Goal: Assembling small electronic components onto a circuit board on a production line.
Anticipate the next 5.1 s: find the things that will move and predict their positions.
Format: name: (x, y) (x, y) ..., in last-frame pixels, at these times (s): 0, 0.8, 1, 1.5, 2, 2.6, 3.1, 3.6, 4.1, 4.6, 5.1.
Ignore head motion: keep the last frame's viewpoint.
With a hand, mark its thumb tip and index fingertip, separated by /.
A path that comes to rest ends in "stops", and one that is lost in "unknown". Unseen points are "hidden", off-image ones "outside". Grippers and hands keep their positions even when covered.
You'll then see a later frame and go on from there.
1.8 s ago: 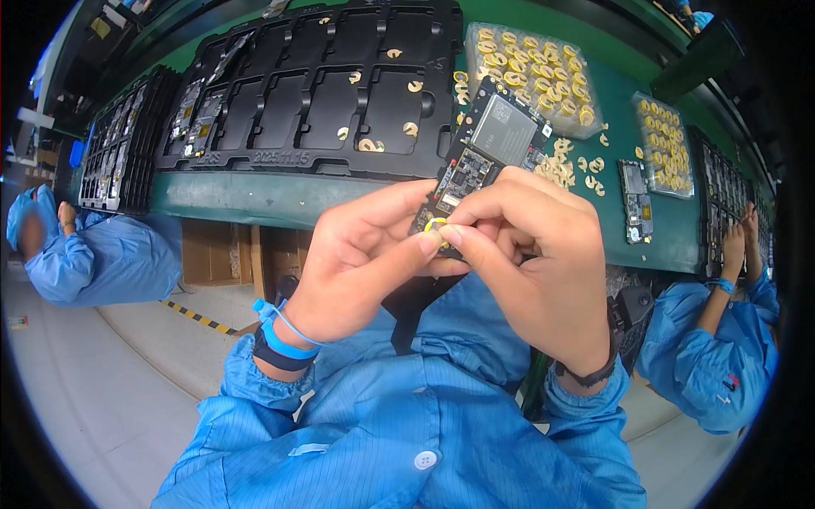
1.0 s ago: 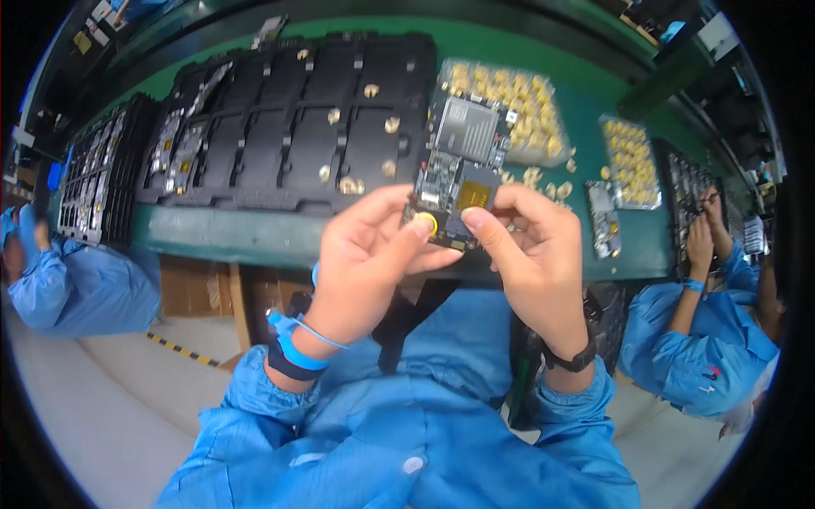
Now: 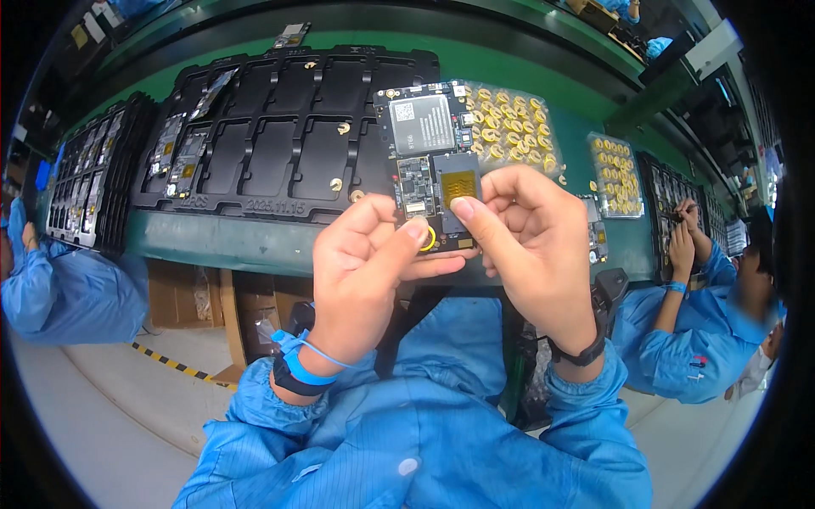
black circuit board with metal shield: (430, 168) (461, 176) (466, 177) (554, 70) stops
yellow ring: (424, 237) (452, 255) (456, 254) (546, 108) (530, 82) (530, 82) hidden hidden hidden hidden hidden
yellow ring: hidden hidden hidden hidden hidden hidden (498, 258) (485, 257) (479, 248) (475, 255) (478, 260)
left hand: (416, 222)/(429, 210) (452, 258)/(455, 228) (460, 255)/(457, 228) (410, 211)/(402, 168) (367, 205)/(377, 187) (389, 249)/(402, 234) (487, 271)/(495, 246) (481, 260)/(484, 254) (478, 258)/(482, 241) (471, 265)/(472, 248) (477, 273)/(492, 253)
right hand: (464, 209)/(473, 208) (493, 224)/(505, 220) (498, 223)/(510, 219) (573, 95)/(569, 109) (544, 73)/(553, 75) (521, 133)/(521, 129) (519, 267)/(520, 255) (502, 270)/(498, 262) (491, 266)/(493, 257) (490, 271)/(500, 265) (487, 275)/(497, 267)

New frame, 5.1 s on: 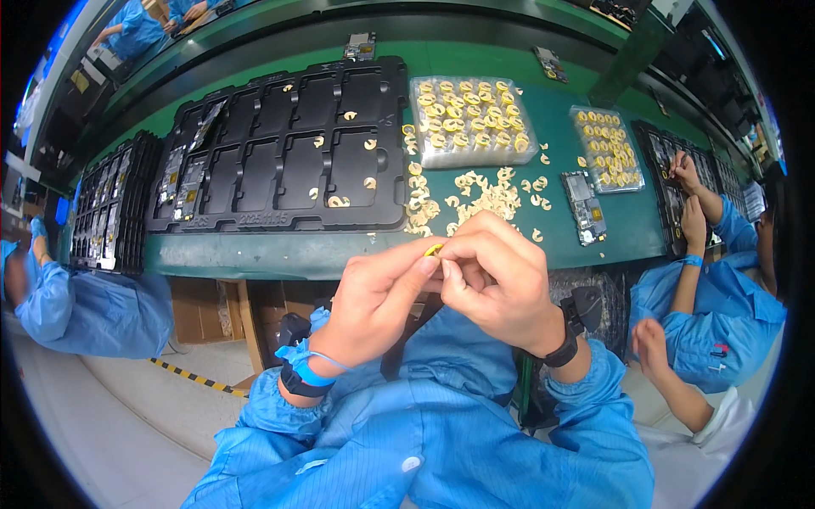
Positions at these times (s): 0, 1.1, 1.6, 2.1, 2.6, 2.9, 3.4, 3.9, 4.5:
black circuit board with metal shield: (360, 47) (360, 47) (360, 47) (385, 34) (338, 51) (383, 177) (401, 204) stops
yellow ring: (434, 251) hidden hidden (484, 210) (503, 214) (518, 217) (393, 277) stops
left hand: (434, 263)/(454, 243) (409, 226)/(440, 186) (363, 46)/(347, 43) (382, 52)/(371, 44) (301, 73)/(320, 63) (354, 240)/(368, 200) (373, 292)/(382, 245) (375, 290)/(379, 240) (377, 304)/(378, 251)
right hand: (446, 264)/(451, 255) (436, 209)/(436, 214) (496, 206)/(504, 206) (488, 219)/(497, 213) (495, 211)/(500, 205) (519, 218)/(522, 214) (412, 278)/(410, 270) (409, 276)/(410, 272) (403, 279)/(407, 271)

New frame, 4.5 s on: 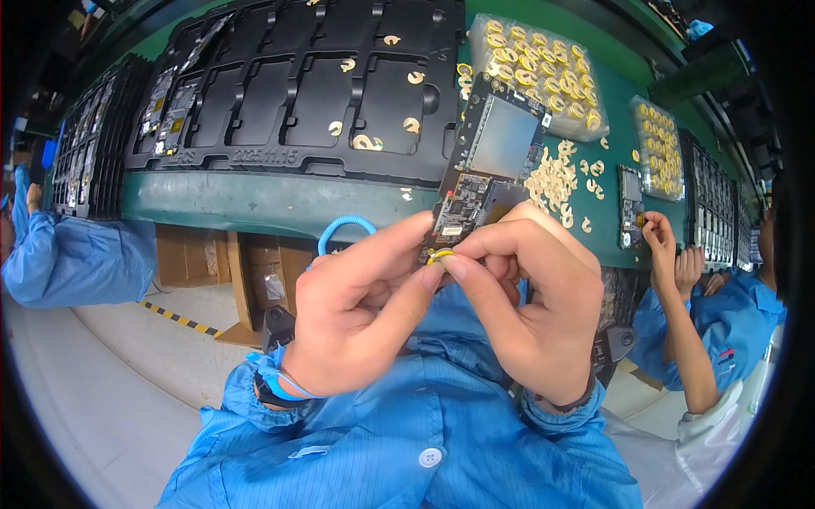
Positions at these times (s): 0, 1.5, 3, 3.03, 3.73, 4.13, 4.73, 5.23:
black circuit board with metal shield: (490, 174) (486, 138) (656, 57) stops
yellow ring: (441, 256) (447, 217) hidden hidden hidden hidden hidden hidden
yellow ring: hidden hidden hidden hidden (526, 229) (523, 224) (460, 195) (531, 212)
left hand: (413, 285)/(427, 218) (453, 219)/(457, 188) (373, 227)/(383, 210) (381, 223)/(389, 209) (521, 234)/(523, 229) (512, 236)/(514, 215) (469, 203)/(472, 180) (514, 228)/(554, 186)
right hand: (462, 264)/(473, 256) (484, 207)/(493, 178) (545, 43)/(544, 45) (556, 43)/(553, 44) (544, 245)/(534, 236) (527, 249)/(537, 232) (540, 182)/(547, 189) (541, 217)/(535, 211)

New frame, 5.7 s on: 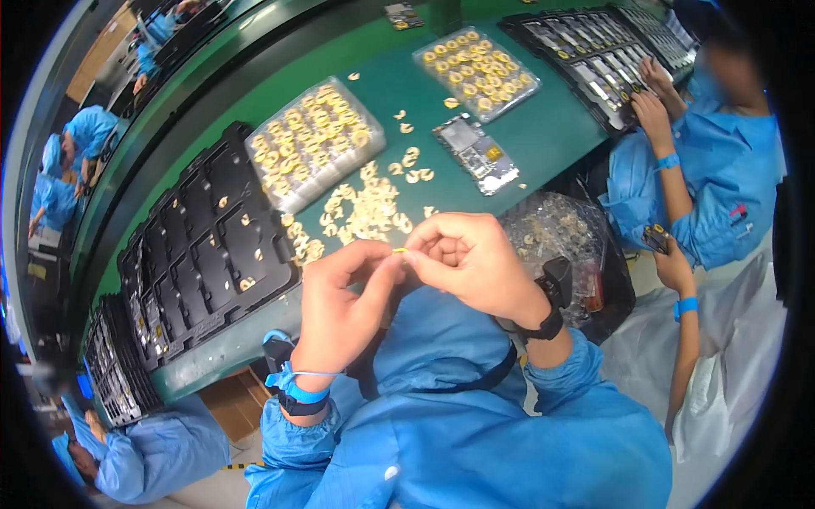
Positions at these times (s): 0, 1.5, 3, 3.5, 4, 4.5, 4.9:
yellow ring: (399, 251) (488, 184) (347, 271) (337, 272) stops
black circuit board with metal shield: hidden (471, 166) (350, 197) (345, 200) (345, 200) (342, 206) (335, 207)
left hand: (398, 259)/(399, 254) (448, 232)/(452, 212) (347, 290)/(331, 255) (332, 287)/(323, 256) (335, 289)/(329, 258) (335, 292)/(332, 258) (328, 288)/(326, 255)
right hand: (414, 255)/(412, 250) (496, 185)/(491, 176) (361, 273)/(363, 266) (359, 279)/(341, 263) (361, 278)/(345, 265) (360, 280)/(345, 268) (361, 274)/(341, 262)

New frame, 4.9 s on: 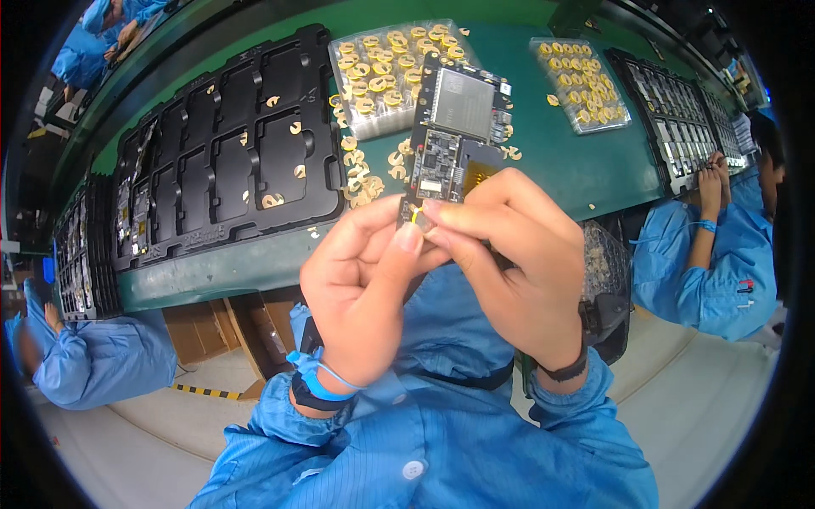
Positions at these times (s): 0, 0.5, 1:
yellow ring: (419, 216) (413, 202) outside
black circuit board with metal shield: (456, 143) (455, 130) outside
left hand: (409, 233)/(415, 194) (406, 208)/(410, 174) (276, 189)/(261, 166)
right hand: (451, 230)/(444, 207) (474, 209)/(466, 174) outside

